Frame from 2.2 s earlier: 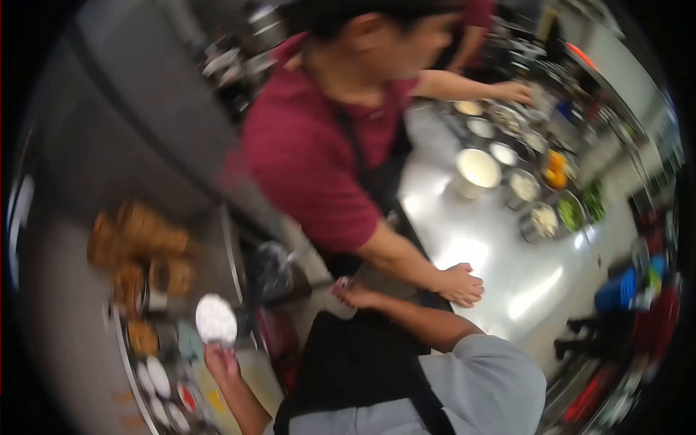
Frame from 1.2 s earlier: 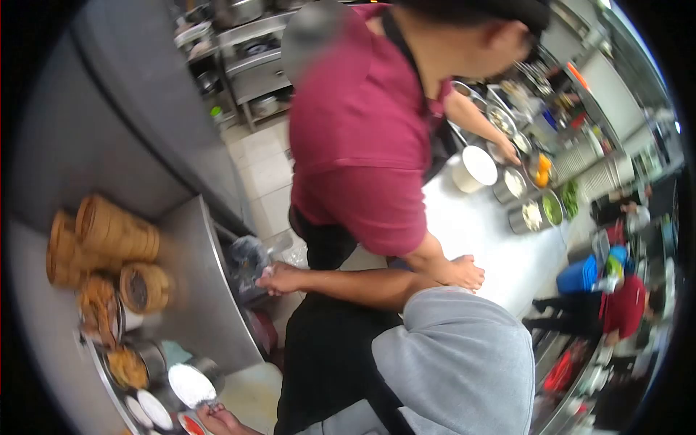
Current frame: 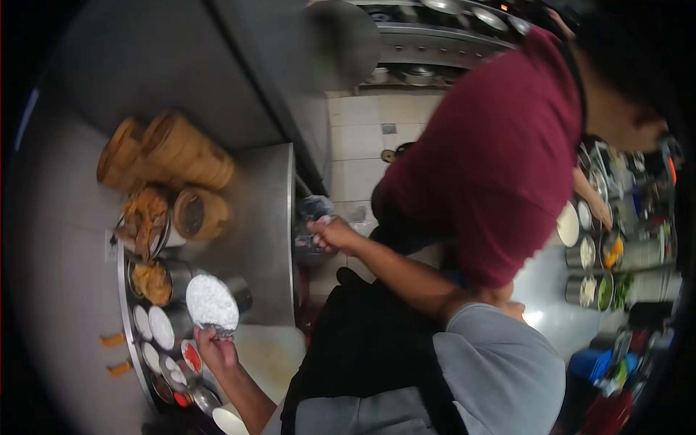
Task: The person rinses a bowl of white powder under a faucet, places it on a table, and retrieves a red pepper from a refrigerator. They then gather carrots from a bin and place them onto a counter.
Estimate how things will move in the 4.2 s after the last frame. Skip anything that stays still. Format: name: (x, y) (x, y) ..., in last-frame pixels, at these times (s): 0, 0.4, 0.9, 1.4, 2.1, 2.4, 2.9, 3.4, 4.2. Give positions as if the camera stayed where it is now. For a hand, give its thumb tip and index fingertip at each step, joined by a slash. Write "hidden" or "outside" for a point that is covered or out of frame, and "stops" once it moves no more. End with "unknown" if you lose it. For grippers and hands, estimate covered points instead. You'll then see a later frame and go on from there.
steel cup of white powder: (215, 303) (207, 298) (220, 227) (268, 143) (393, 57) (410, 38) outside outside outside
left hand: (210, 328)/(202, 313) (200, 320)/(195, 307) (203, 249)/(202, 237) (246, 159)/(243, 157) (383, 51)/(384, 50) (397, 34)/(399, 33) outside outside outside
right hand: (308, 222)/(314, 232) (325, 183)/(329, 191) (371, 184)/(375, 182) (385, 163)/(388, 164) (477, 95)/(474, 105) (515, 108)/(508, 114) (474, 52)/(472, 56) (412, 8)/(411, 12) outside

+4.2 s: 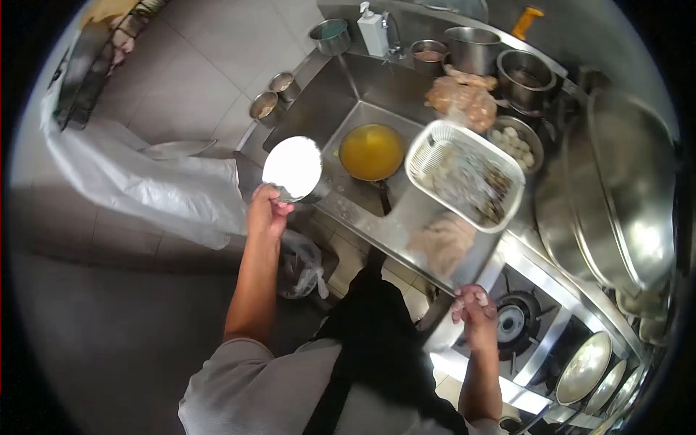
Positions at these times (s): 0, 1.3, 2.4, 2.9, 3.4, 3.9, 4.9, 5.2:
steel cup of white powder: (294, 170) (341, 78) (363, 86) (392, 80) (388, 77) (354, 80) (371, 67) (369, 68)
left hand: (275, 187)/(272, 184) (329, 87)/(326, 88) (347, 81)/(350, 79) (391, 34)/(392, 38) (396, 33)/(396, 37) (339, 43)/(342, 47) (361, 71)/(365, 70) (359, 70)/(364, 72)
right hand: (469, 292)/(459, 291) (392, 56)/(386, 56) (370, 91)/(381, 96) (391, 88)/(410, 91) (392, 83)/(404, 84) (365, 81)/(373, 82) (386, 33)/(379, 31) (383, 35)/(380, 31)

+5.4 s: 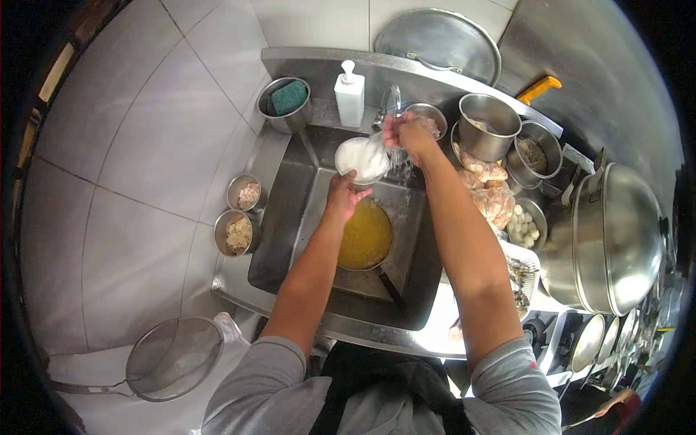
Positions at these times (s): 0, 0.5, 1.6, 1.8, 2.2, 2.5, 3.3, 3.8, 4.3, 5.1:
steel cup of white powder: (361, 161) (364, 173) (407, 191) (397, 185) (377, 186) (372, 188) (350, 161) (324, 172) (304, 200) (353, 161)
left hand: (353, 169)/(351, 164) (350, 180)/(353, 172) (404, 119)/(406, 123) (404, 119)/(405, 123) (390, 120)/(390, 126) (347, 188)/(344, 187) (340, 174)/(336, 175) (310, 188)/(305, 190) (288, 219)/(283, 221) (338, 169)/(334, 174)
right hand: (395, 126)/(386, 116) (396, 127)/(387, 121) (433, 193)/(434, 206) (421, 186)/(423, 199) (402, 188)/(405, 196) (400, 182)/(404, 191) (380, 165)/(375, 157) (359, 157)/(379, 138) (360, 145)/(374, 135) (398, 131)/(386, 133)

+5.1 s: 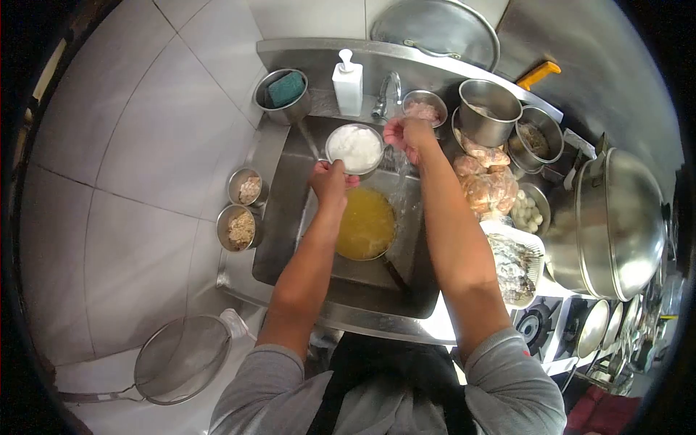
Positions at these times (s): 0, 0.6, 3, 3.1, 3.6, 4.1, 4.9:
steel cup of white powder: (355, 149) (356, 155) (577, 405) (576, 415) outside outside outside
left hand: (340, 158)/(336, 163) (341, 166)/(338, 169) (578, 405)/(583, 397) (578, 414)/(585, 407) outside outside outside
right hand: (399, 118)/(388, 121) (409, 124)/(397, 125) (471, 434)/(468, 433) outside outside outside outside

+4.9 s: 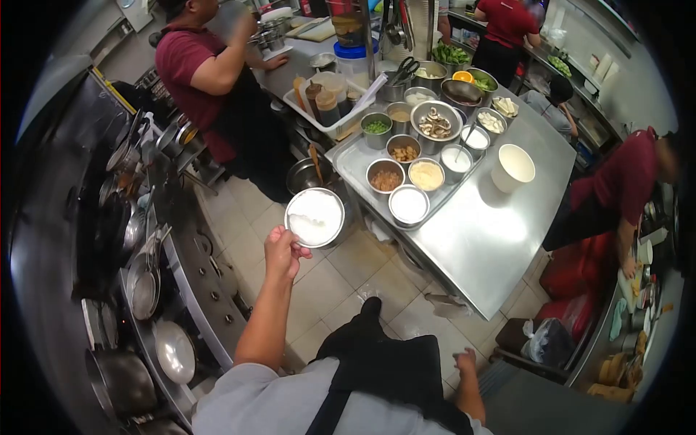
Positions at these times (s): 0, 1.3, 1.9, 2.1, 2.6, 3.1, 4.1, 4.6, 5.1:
steel cup of white powder: (314, 217) (355, 147) stops
white kitchen towel: (446, 304) (456, 357) (481, 354) (496, 351) hidden hidden hidden hidden hidden
steel bowl of sliced mushrooms: (436, 123) (436, 123) (436, 123) (436, 123) (436, 123) (435, 122) (429, 93) (436, 122) (440, 122)
left hand: (295, 232)/(292, 228) (344, 151)/(341, 153) (338, 155)/(338, 161) (327, 192)/(316, 194) (393, 184)/(382, 191) (417, 115)/(410, 110) (412, 84)/(407, 85) (423, 102)/(414, 97) (469, 131)/(461, 131)
right hand: (455, 352)/(460, 345) (462, 371)/(457, 378) (485, 372)/(487, 367) (510, 357)/(510, 348) (484, 363)/(485, 365) (511, 320)/(511, 321) (507, 324)/(508, 326) (505, 329)/(505, 332) (468, 308)/(469, 302)

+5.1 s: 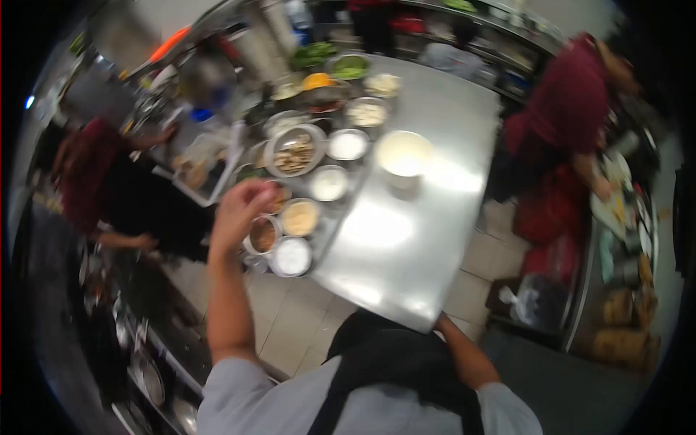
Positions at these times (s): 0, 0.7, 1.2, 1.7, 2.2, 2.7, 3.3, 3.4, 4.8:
white kitchen towel: hidden (406, 325) (408, 351) (410, 360) (381, 340) hidden hidden hidden hidden
steel bowl of oranges: (323, 94) (323, 94) (323, 94) (323, 94) (323, 94) (323, 94) (328, 94) (328, 95) (375, 117)
whole orange: hidden hidden hidden hidden hidden (342, 75) (339, 73) (339, 74) (385, 62)
left hand: (271, 190)/(273, 186) (411, 329)/(410, 324) (400, 339)/(406, 340) (409, 356)/(417, 357) (353, 357)/(340, 354) (369, 267)/(361, 262) (399, 214)/(383, 213) (392, 150)/(373, 153) (376, 117)/(355, 111)
right hand: (416, 313)/(417, 305) (418, 346)/(420, 334) (412, 380)/(414, 375) (415, 411)/(418, 376) (452, 310)/(449, 294) (385, 86)/(381, 103) (352, 69)/(343, 59) (349, 69)/(338, 61) (393, 90)/(374, 61)

